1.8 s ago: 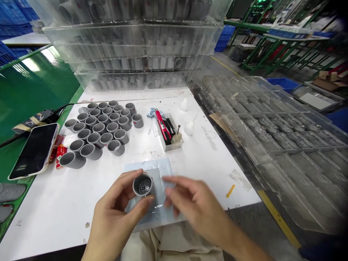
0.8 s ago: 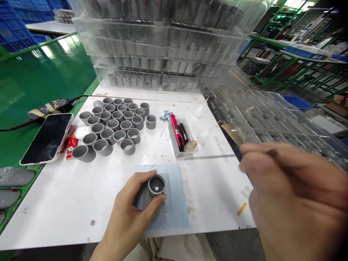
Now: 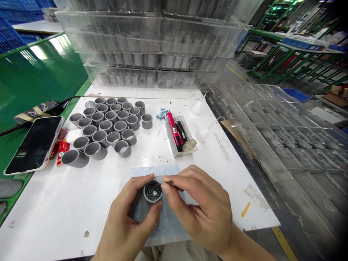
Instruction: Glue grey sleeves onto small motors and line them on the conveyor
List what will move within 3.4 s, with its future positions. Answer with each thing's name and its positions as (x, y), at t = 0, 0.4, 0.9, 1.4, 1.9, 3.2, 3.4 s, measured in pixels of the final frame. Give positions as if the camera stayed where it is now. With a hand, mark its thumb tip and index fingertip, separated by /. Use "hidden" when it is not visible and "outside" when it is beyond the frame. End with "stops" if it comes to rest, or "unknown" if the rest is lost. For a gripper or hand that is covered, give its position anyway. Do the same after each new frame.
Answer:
grey sleeve with motor insert: (153, 192) (154, 192) (164, 205) (163, 207) (164, 205) (164, 201) (160, 200)
thin metal applicator needle: (164, 183) (196, 189) (196, 139) (214, 197) (179, 200) (217, 138) (199, 140)
left hand: (154, 199)/(154, 179) (154, 198)/(154, 179) (157, 209)/(171, 194) (158, 211)/(169, 194) (158, 211)/(171, 192) (159, 206)/(171, 188) (156, 207)/(162, 185)
right hand: (168, 184)/(162, 182) (204, 186)/(203, 182) (199, 135)/(197, 139) (237, 191)/(235, 192) (187, 198)/(182, 200) (229, 135)/(227, 133) (205, 138)/(204, 137)

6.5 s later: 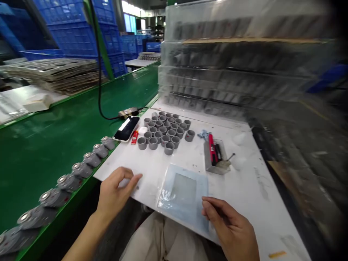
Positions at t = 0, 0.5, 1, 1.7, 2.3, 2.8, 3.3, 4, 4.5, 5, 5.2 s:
grey sleeve with red mark: (142, 144) (156, 162) (175, 187) (181, 199) (177, 189) (181, 200) stops
white glue squeeze bottle: (238, 162) (238, 162) (278, 212) (271, 260) (279, 257) (260, 250) (245, 239) (247, 235) (244, 234) (245, 232) (246, 230)
right hand: (206, 202)/(204, 203) (246, 171)/(254, 165) (290, 207)/(266, 193) (256, 243)/(250, 232) (282, 253)/(250, 229) (249, 241)/(240, 223) (236, 231)/(229, 215) (242, 228)/(230, 213) (236, 227)/(228, 213) unknown

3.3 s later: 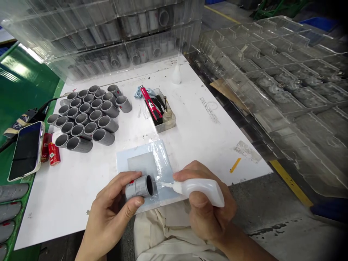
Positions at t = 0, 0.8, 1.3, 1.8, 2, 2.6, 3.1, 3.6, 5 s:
white glue squeeze bottle: (201, 191) (199, 190) (197, 190) (200, 182) (200, 179) (198, 178) (199, 179) (199, 179) (204, 172)

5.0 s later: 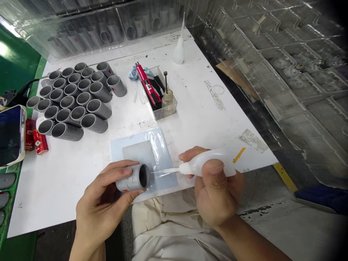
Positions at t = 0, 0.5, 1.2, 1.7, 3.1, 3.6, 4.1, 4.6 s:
white glue squeeze bottle: (209, 163) (204, 166) (200, 164) (198, 164) (197, 166) (197, 165) (194, 163) (195, 161)
left hand: (138, 186)/(133, 173) (135, 188)/(136, 189) (135, 190)/(139, 194) (135, 190)/(139, 196) (135, 186)/(136, 184) stops
right hand: (211, 159)/(186, 163) (196, 166)/(181, 162) (188, 164)/(174, 161) (184, 162)/(173, 167) (180, 168)/(174, 178) (183, 163)/(174, 169) (183, 159)/(171, 172) (184, 157)/(172, 166)

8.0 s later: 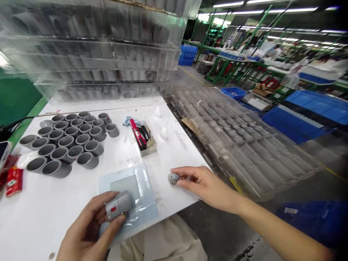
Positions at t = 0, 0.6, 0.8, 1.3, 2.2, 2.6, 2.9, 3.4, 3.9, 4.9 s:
grey sleeve with red mark: (119, 205) (116, 204) (117, 206) (119, 206) (122, 209) (122, 209) (122, 209) (122, 209) (121, 208) (127, 196)
small round grey motor: (173, 178) (168, 180) (167, 180) (165, 180) (138, 202) (138, 202) (137, 203) (137, 203) (135, 204) (128, 197)
left hand: (120, 213)/(113, 194) (117, 210)/(114, 198) (117, 215)/(113, 197) (120, 213)/(114, 198) (123, 216)/(120, 198) (123, 216)/(121, 198) (122, 216)/(121, 198) (123, 216)/(122, 198) (123, 216)/(121, 199) (128, 202)/(120, 180)
right hand: (178, 178)/(170, 170) (176, 179)/(168, 174) (173, 181)/(165, 176) (169, 182)/(164, 177) (146, 204)/(141, 197) (146, 206)/(140, 199) (146, 205)/(140, 199) (145, 207)/(139, 200) (143, 206)/(140, 199) (152, 142)/(154, 134)

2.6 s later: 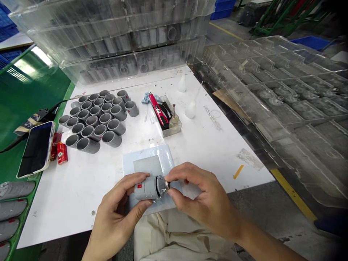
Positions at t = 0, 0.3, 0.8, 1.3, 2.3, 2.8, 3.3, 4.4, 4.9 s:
grey sleeve with red mark: (146, 188) (146, 189) (147, 189) (145, 188) (150, 177) (149, 178) (150, 176) (151, 181) (155, 186)
thin metal applicator needle: (174, 111) (174, 111) (174, 111) (174, 111) (174, 111) (174, 113) (155, 167) (189, 105) (180, 106)
small round grey motor: (162, 185) (162, 186) (162, 187) (159, 187) (151, 178) (149, 178) (150, 178) (150, 179) hidden
left hand: (148, 195)/(145, 178) (147, 195)/(145, 178) (148, 195)/(145, 178) (148, 195)/(145, 179) (152, 183)/(143, 161) (153, 184)/(141, 161) (152, 183)/(139, 160) (151, 185)/(144, 164) (154, 189)/(151, 168)
right hand: (171, 190)/(165, 183) (171, 190)/(164, 182) (171, 192)/(163, 184) (168, 190)/(165, 183) (178, 119)/(179, 110) (177, 106)/(179, 107) (161, 168)/(155, 169) (216, 90)/(208, 88) (181, 101)/(183, 99)

